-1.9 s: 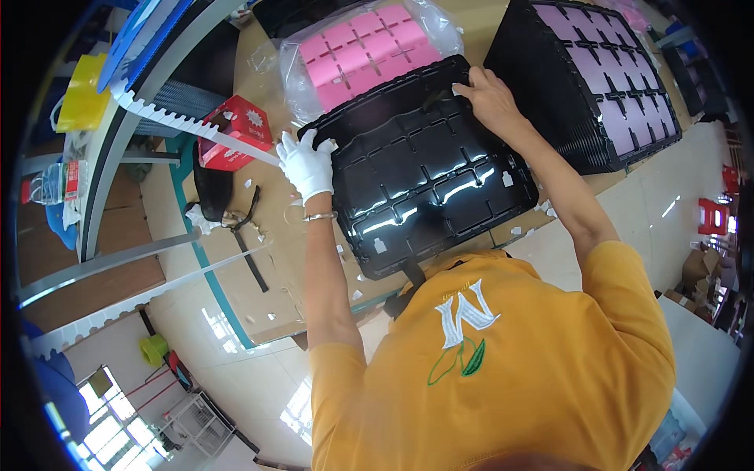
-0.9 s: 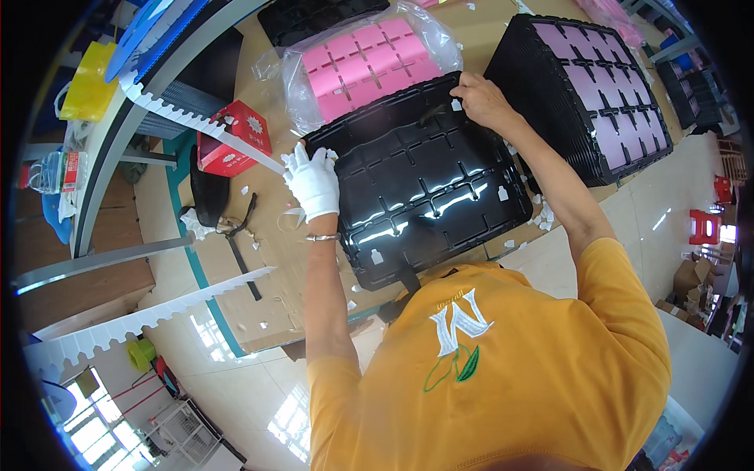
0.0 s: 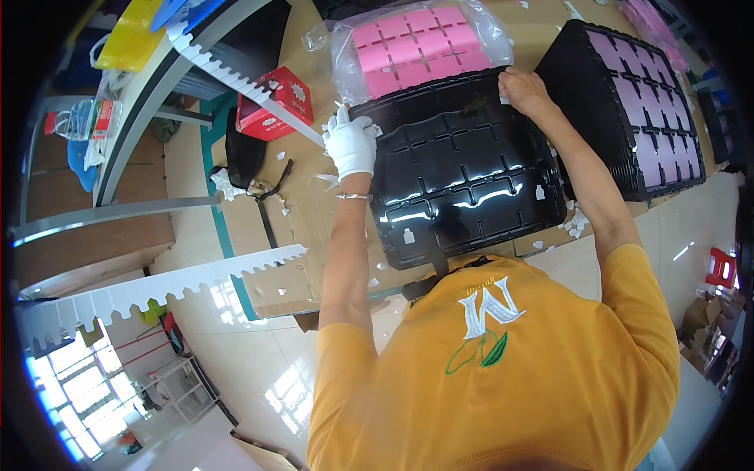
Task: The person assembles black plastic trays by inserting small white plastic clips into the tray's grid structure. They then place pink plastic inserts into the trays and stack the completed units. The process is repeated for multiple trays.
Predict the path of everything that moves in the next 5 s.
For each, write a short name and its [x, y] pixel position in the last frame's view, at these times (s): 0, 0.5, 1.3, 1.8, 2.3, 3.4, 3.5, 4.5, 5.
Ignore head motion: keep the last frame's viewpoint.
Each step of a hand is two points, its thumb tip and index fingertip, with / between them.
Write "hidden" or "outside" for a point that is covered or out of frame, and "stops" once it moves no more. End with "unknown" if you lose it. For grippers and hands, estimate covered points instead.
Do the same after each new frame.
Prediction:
white tab backing paper: [504, 100] [501, 101] [503, 100] [546, 116] hidden hidden hidden hidden hidden
right hand: [505, 90]/[507, 89] [503, 91]/[505, 90] [506, 93]/[507, 94] [550, 108]/[551, 110] [505, 88]/[507, 89] [505, 95]/[505, 94] [505, 95]/[505, 94] [533, 90]/[533, 89] [546, 119]/[541, 98]

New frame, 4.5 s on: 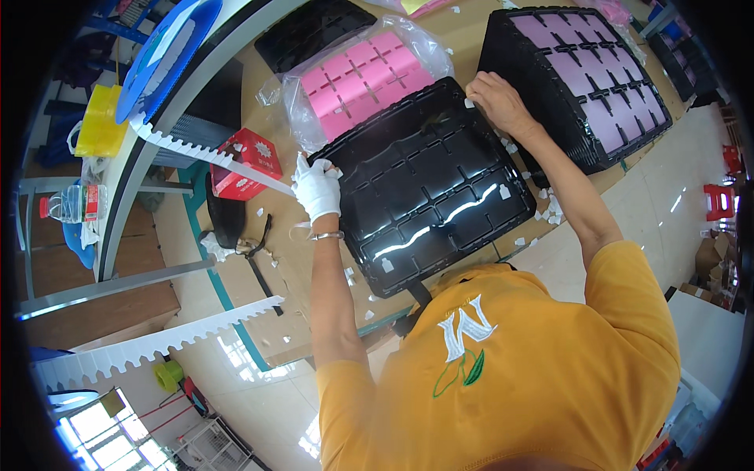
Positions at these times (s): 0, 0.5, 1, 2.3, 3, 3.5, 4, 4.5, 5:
white tab backing paper: [504, 191] [504, 191] [504, 191] [504, 190] [504, 191] [504, 191] [542, 185] hidden hidden
left hand: [333, 172]/[331, 168] [335, 169]/[332, 164] [307, 253]/[305, 250] [380, 260]/[378, 254] [383, 264]/[380, 258] [382, 258]/[378, 254] [382, 258]/[379, 253] [383, 256]/[380, 252] [316, 293]/[314, 287]
right hand: [476, 94]/[476, 93] [496, 119]/[485, 100] [505, 158]/[498, 144] [518, 186]/[506, 183] [510, 188]/[509, 184] [510, 179]/[507, 181] [551, 184]/[544, 176] [537, 183]/[531, 165] [538, 170]/[531, 154]

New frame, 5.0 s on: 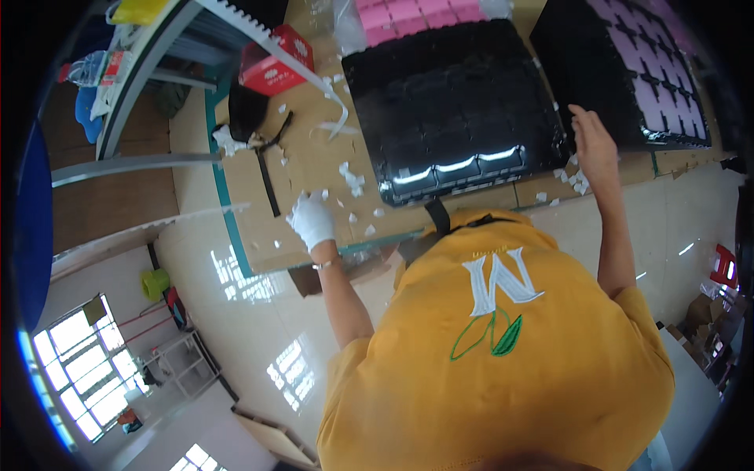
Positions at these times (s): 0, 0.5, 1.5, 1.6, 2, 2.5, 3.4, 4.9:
pink slotted insert sheet: [418, 15] [418, 15] [422, 18] [422, 17] [415, 11] [441, 77] [450, 100] [452, 105]
left hand: [320, 198]/[319, 192] [342, 137]/[336, 129] [372, 54]/[370, 55] [366, 53]/[365, 54] [347, 30]/[347, 29] [372, 148]/[358, 125] [390, 179]/[375, 153] [410, 210]/[400, 179]
right hand: [576, 124]/[572, 107] [539, 76]/[533, 62] [483, 28]/[489, 25] [481, 24]/[489, 22] outside/[479, 2] [530, 91]/[527, 65] [546, 128]/[557, 98] [536, 177]/[548, 145]

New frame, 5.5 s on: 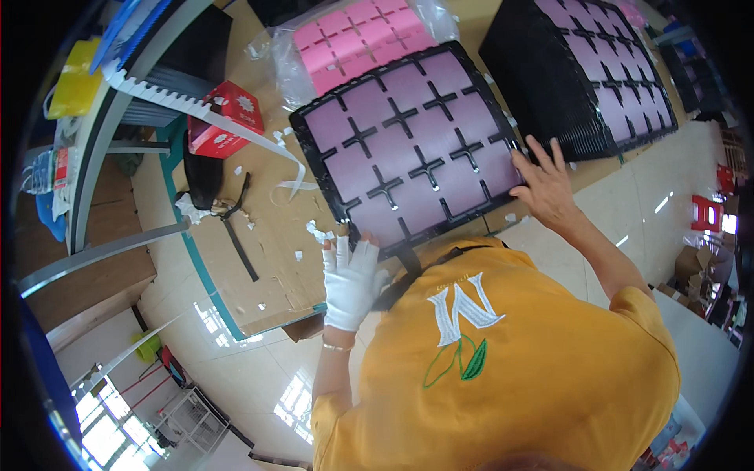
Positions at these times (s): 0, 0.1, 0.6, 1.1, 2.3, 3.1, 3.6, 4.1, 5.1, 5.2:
black plastic tray: [408, 147] [408, 147] [408, 147] [408, 147] [595, 64] [619, 92] stops
pink slotted insert sheet: [408, 147] [412, 143] [412, 147] [412, 143] [600, 63] [622, 90] stops
left hand: [374, 269]/[374, 238] [353, 254]/[350, 224] [354, 150]/[332, 125] [305, 150]/[296, 149] [541, 52]/[518, 41] [519, 89]/[511, 74] [303, 274]/[294, 266] [318, 304]/[307, 303] [304, 256]/[303, 243] [300, 241]/[301, 222]
right hand: [511, 191]/[516, 150] [510, 160]/[518, 118] [446, 99]/[449, 68] [482, 69]/[488, 57] [650, 63]/[650, 68] [675, 91]/[670, 85] [470, 272]/[468, 273] [448, 241]/[450, 239] [496, 251]/[493, 251] [529, 224]/[521, 224]

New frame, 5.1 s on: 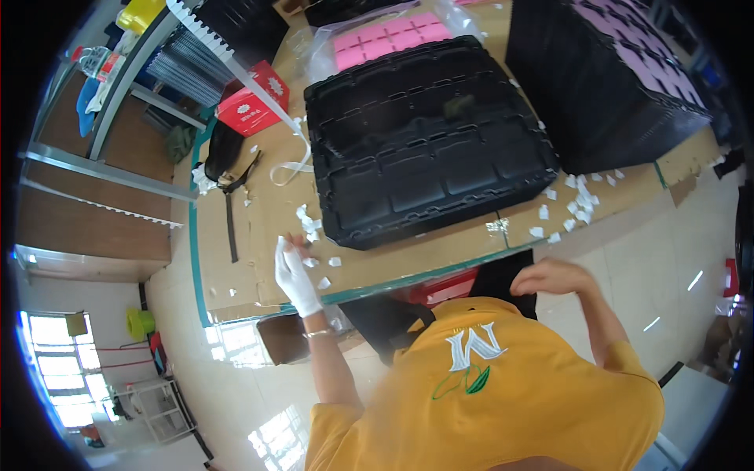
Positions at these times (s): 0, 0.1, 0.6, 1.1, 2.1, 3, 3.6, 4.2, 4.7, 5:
stack of empty black trays: [424, 141] [424, 141] [426, 149] [420, 158] [425, 165] stops
strip of white adhesive tabs: [236, 68] [236, 68] [236, 68] [236, 68] [180, 77] [185, 92] [231, 105] [236, 107] [239, 104] [246, 98]
white adhesive tab: hidden hidden hidden hidden hidden hidden [229, 175] [289, 130] [329, 129] [330, 126]
left hand: [285, 243]/[291, 234] [282, 218]/[293, 206] [321, 194]/[316, 194] [309, 237]/[323, 221] [200, 125]/[205, 129] [218, 191]/[229, 189] [269, 166]/[277, 157] [268, 165]/[266, 149] [257, 152]/[268, 148] [266, 152]/[277, 150]
right hand: [519, 285]/[515, 288] [561, 238]/[552, 241] [552, 132]/[526, 124] [553, 165]/[541, 150] outside outside [252, 159]/[268, 159] [305, 117]/[316, 112] [342, 125]/[344, 113] [327, 113]/[335, 99]

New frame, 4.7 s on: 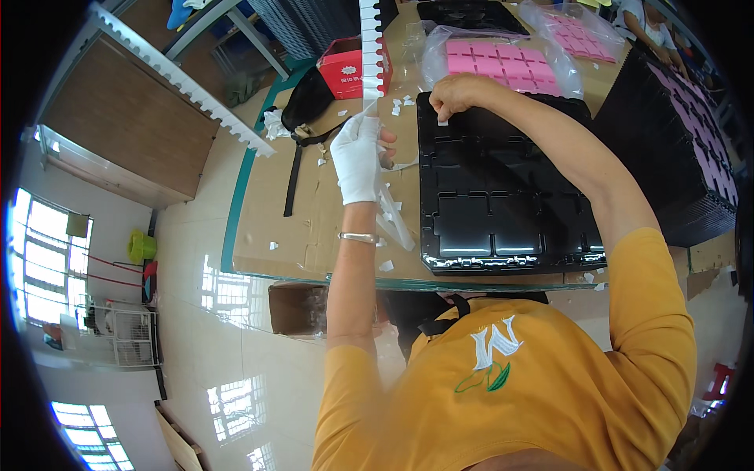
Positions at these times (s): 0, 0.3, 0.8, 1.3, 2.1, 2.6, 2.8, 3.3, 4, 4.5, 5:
strip of white adhesive tabs: [372, 61] [381, 59] [383, 56] [376, 88] [395, 45] [392, 28] [394, 24] [348, 4] [364, 15] [366, 25] [378, 39]
white adhesive tab: hidden hidden [390, 98] [460, 228] [454, 230] stops
white adhesive tab: hidden hidden hidden hidden hidden [399, 82] [398, 80] [584, 118] [580, 123] [577, 126] hidden
white adhesive tab: hidden hidden hidden hidden hidden hidden hidden hidden hidden [372, 76] [569, 192]
left hand: [373, 114]/[382, 115] [381, 118]/[389, 120] [382, 119]/[384, 112] [373, 107]/[378, 106] [389, 116]/[389, 111] [398, 94]/[400, 90] [387, 93]/[386, 85] [345, 93]/[347, 87] [368, 92]/[370, 91] [367, 95]/[367, 90] [320, 144]/[303, 134]
right hand: [444, 123]/[448, 112] [434, 107]/[444, 97] [383, 93]/[400, 103] [461, 224]/[466, 211] [410, 74]/[418, 79] [397, 74]/[406, 89] [397, 77]/[407, 88] [576, 116]/[575, 108] [497, 85]/[499, 78] [372, 71]/[385, 83] [571, 185]/[575, 177]

